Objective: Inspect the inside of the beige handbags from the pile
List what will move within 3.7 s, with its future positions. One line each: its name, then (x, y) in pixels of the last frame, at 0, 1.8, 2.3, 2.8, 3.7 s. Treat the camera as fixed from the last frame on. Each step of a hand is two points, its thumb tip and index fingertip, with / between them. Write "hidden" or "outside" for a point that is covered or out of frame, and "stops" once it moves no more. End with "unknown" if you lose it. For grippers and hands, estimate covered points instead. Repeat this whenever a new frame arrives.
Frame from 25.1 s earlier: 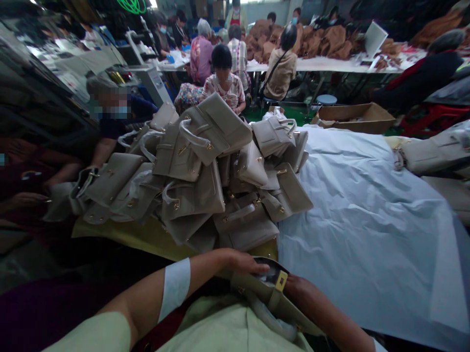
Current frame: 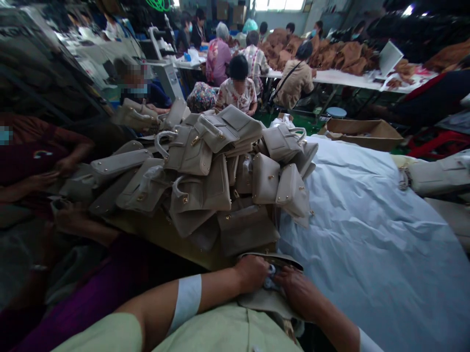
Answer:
left hand: (265, 275)/(263, 276) (274, 290)/(263, 272) (271, 283)/(258, 277) (272, 289)/(263, 275) (254, 284)/(250, 273)
right hand: (282, 285)/(271, 290) (284, 278)/(273, 273) (281, 281)/(273, 271) unknown

